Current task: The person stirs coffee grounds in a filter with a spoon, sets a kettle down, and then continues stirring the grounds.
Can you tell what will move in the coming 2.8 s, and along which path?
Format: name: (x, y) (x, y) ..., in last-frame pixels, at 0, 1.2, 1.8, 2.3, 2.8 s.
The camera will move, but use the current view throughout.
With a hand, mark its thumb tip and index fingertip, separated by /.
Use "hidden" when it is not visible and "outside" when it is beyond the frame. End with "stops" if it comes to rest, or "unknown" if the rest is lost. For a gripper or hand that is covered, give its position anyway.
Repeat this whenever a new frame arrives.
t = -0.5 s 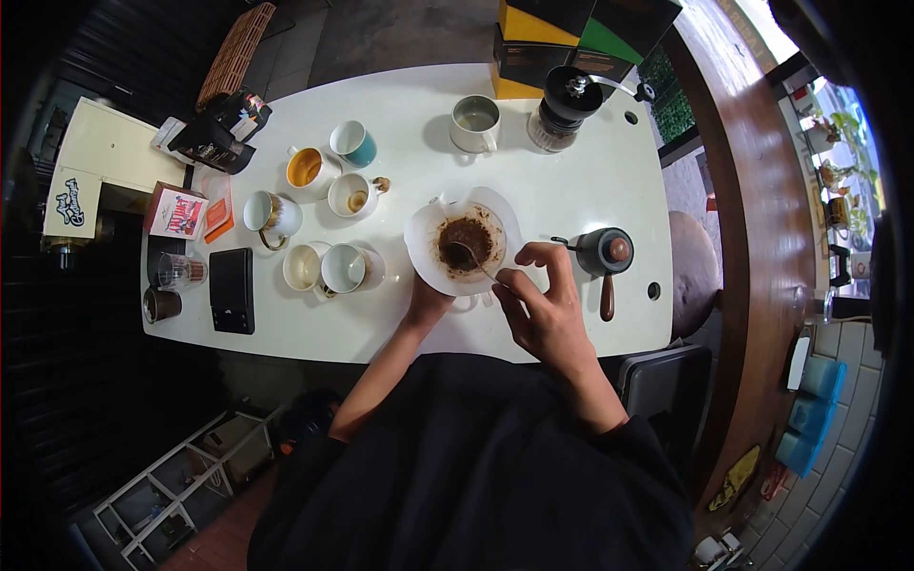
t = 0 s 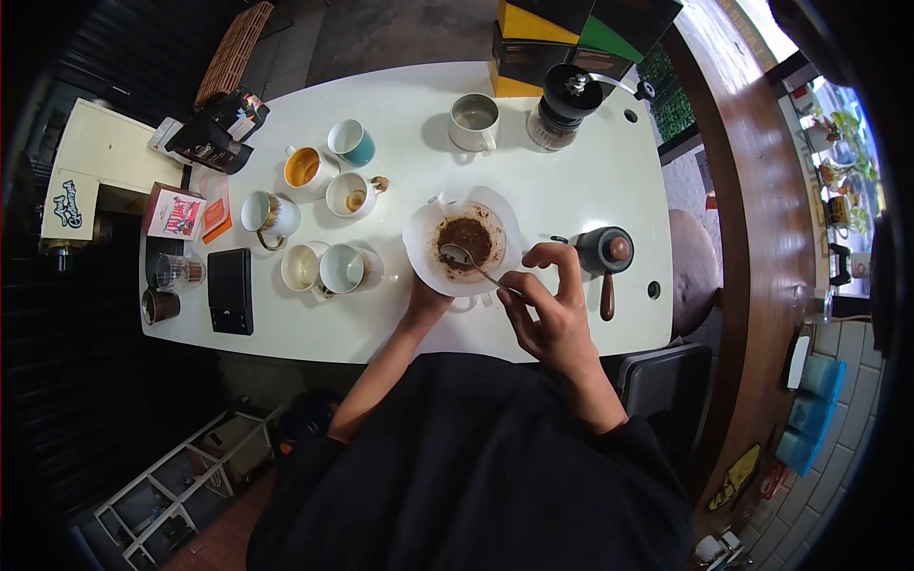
small metal spoon: (476, 266) (475, 253) (486, 262) (496, 244) (476, 257)
right hand: (502, 291)/(505, 280) (498, 282)/(500, 271) (507, 277)/(516, 271) (514, 271)/(522, 261) (493, 283)/(495, 272)

